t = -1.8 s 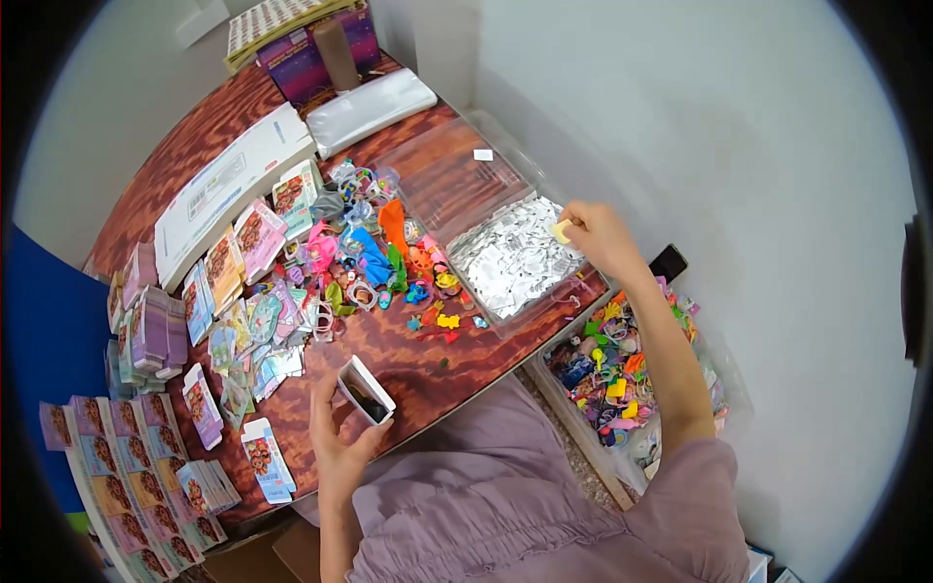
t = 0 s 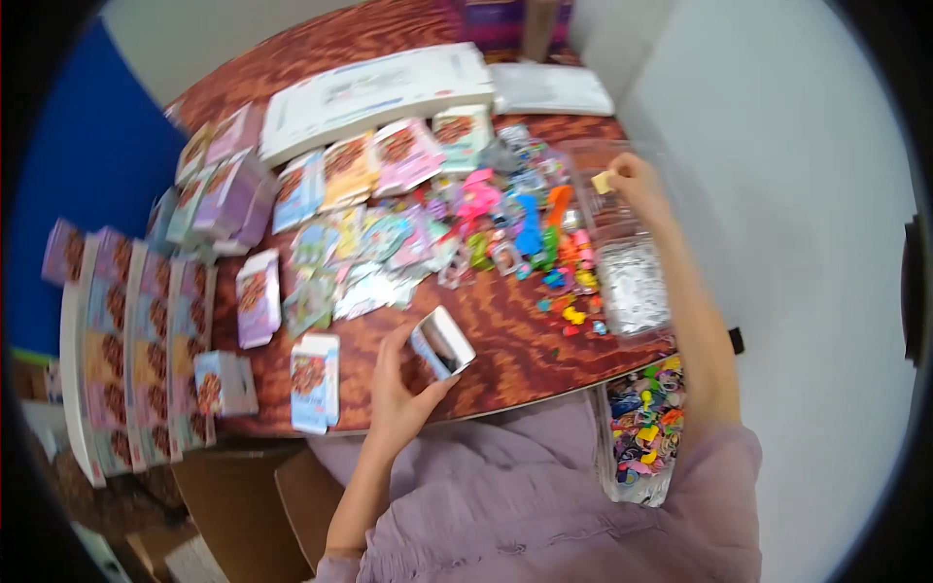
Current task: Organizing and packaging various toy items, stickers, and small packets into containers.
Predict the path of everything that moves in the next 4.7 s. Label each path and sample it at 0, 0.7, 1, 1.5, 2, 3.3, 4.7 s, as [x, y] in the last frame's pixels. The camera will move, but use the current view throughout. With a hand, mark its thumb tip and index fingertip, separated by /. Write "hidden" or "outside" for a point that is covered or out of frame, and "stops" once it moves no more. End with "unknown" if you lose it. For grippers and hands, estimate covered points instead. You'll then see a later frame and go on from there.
small blue printed toy box: [442, 344] [393, 407] [390, 407] [419, 421] [431, 438] [407, 415] [196, 379]
left hand: [445, 381]/[409, 329] [421, 416]/[369, 387] [417, 422]/[359, 397] [428, 436]/[377, 399] [417, 440]/[398, 410] [424, 445]/[357, 405] [200, 392]/[165, 365]
right hand: [596, 179]/[594, 175] [402, 403]/[392, 389] [404, 410]/[392, 401] [436, 392]/[429, 381] [439, 417]/[429, 408] [416, 401]/[407, 382] [319, 401]/[311, 399]

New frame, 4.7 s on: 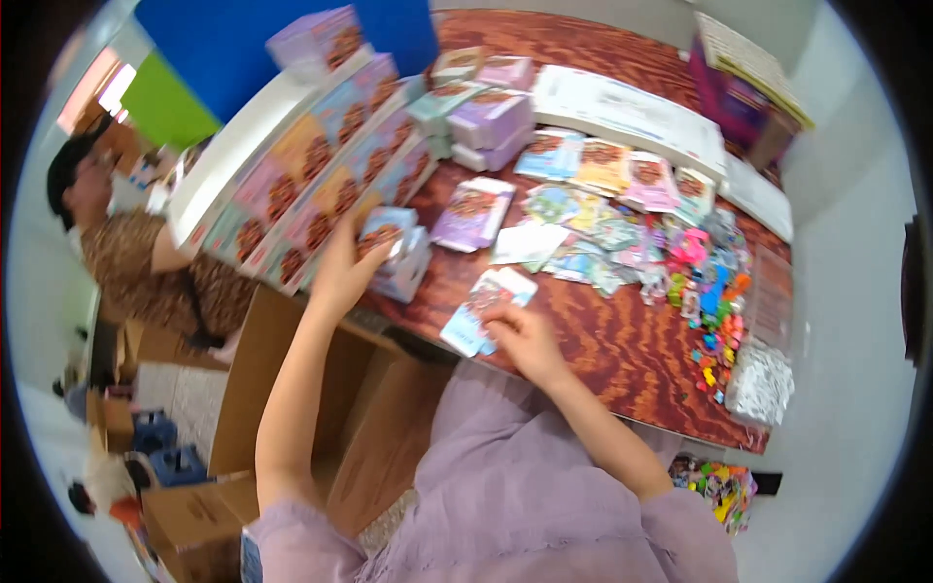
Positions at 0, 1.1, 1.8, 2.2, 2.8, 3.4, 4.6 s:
bunch of cartoon sticker sheets: [751, 64] [755, 48] [745, 42] [753, 36] [789, 42] [755, 165] [902, 326]
left hand: [386, 248]/[364, 204] [551, 363]/[549, 328] [536, 367]/[536, 342] [534, 374]/[539, 352] [641, 127]/[696, 158] [676, 125]/[678, 113] [786, 181]/[772, 179]
right hand: [490, 326]/[481, 321] [729, 68]/[727, 63] [746, 54]/[745, 57] [773, 44]/[771, 43] [752, 143]/[748, 128] [737, 244]/[757, 205] [825, 270]/[818, 262]

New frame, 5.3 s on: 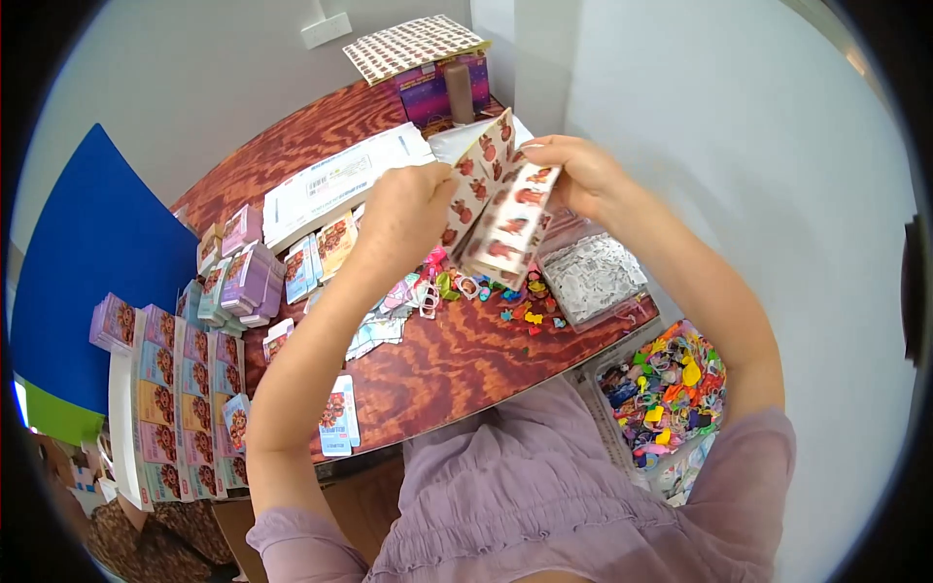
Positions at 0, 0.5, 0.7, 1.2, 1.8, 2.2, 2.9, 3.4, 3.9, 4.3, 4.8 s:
bunch of cartoon sticker sheets: [499, 201] [469, 209] [459, 243] [459, 269] [453, 262] [453, 245] [482, 259] [586, 251] [576, 267] [545, 246] [568, 242]
left hand: [452, 181]/[446, 190] [442, 210]/[432, 208] [412, 207]/[414, 202] [427, 218]/[431, 214] [421, 210]/[419, 203] [383, 183]/[383, 180] [368, 180]/[365, 187] [345, 183]/[343, 188] [394, 150]/[388, 143] [548, 156]/[548, 149] [575, 181]/[569, 189]
right hand: [522, 149]/[513, 147] [500, 143]/[479, 144] [495, 144]/[506, 114] [460, 220]/[460, 209] [476, 210]/[475, 204] [542, 198]/[535, 194] [635, 230]/[627, 228] [719, 216]/[712, 213] [698, 231]/[692, 230] [553, 186]/[552, 165] [569, 165]/[571, 133]

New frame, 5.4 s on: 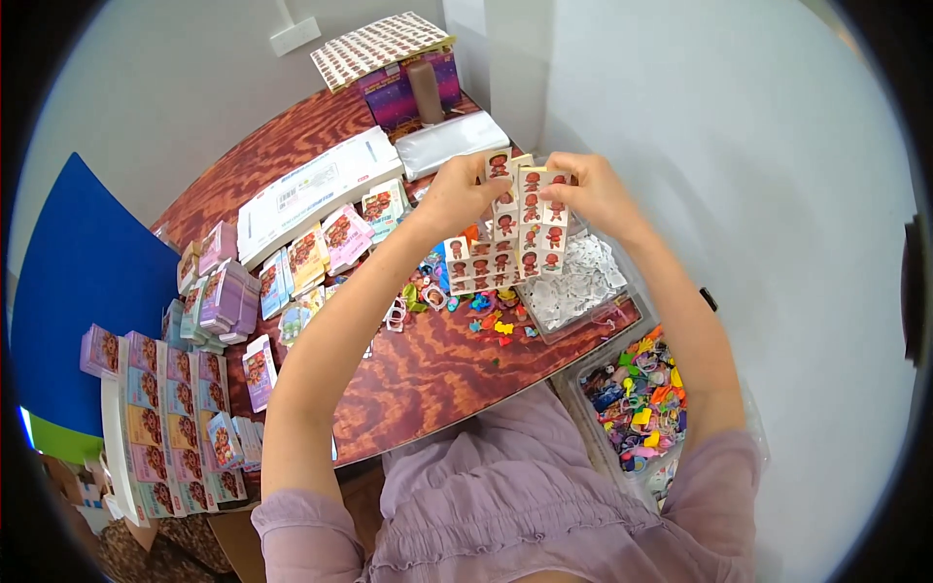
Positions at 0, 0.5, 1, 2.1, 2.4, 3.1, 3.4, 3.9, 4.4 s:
bunch of cartoon sticker sheets: [513, 233] [518, 229] [536, 244] [520, 235] [526, 243] [524, 260] [532, 266] [559, 272] [552, 234]
left hand: [508, 182]/[509, 181] [446, 155]/[442, 160] [411, 145]/[411, 151] [516, 178]/[518, 169] [512, 190]/[515, 184] [489, 164]/[487, 174] [492, 167]/[486, 173] [510, 220]/[512, 209] [554, 248]/[551, 224]
right hand: [540, 197]/[544, 188] [621, 210]/[619, 203] [647, 235]/[646, 223] [517, 210]/[514, 163] [516, 215]/[511, 196] [521, 218]/[523, 214] [532, 224]/[529, 213] [566, 226]/[564, 216] [560, 185]/[560, 177]

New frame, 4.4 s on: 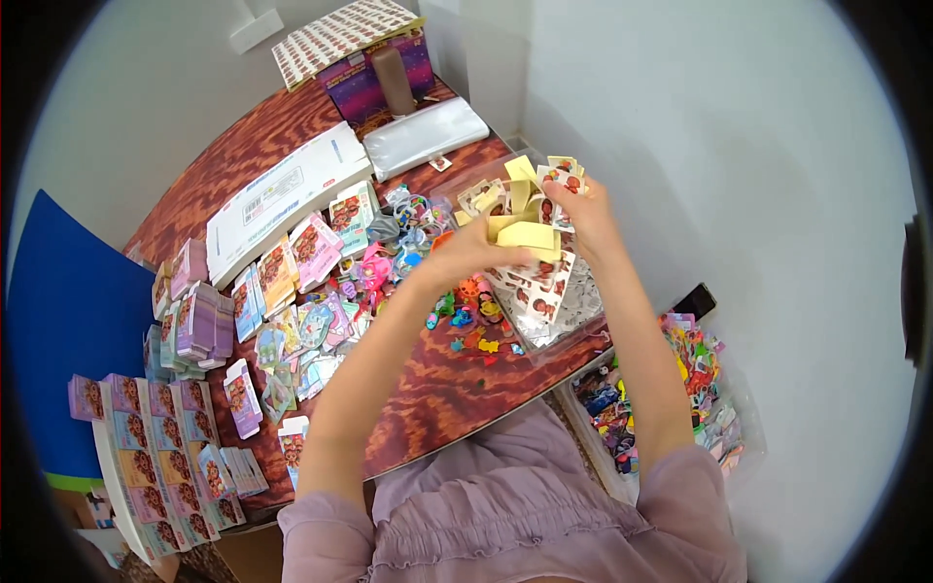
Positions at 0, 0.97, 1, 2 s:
bunch of cartoon sticker sheets: [536, 240] [500, 228] [498, 228] [445, 269]
left hand: [538, 259]/[535, 226] [486, 241]/[482, 224] [486, 241]/[481, 224] [444, 263]/[440, 240]
right hand: [544, 183]/[543, 173] [524, 158]/[523, 156] [526, 157]/[524, 155] [449, 161]/[453, 160]

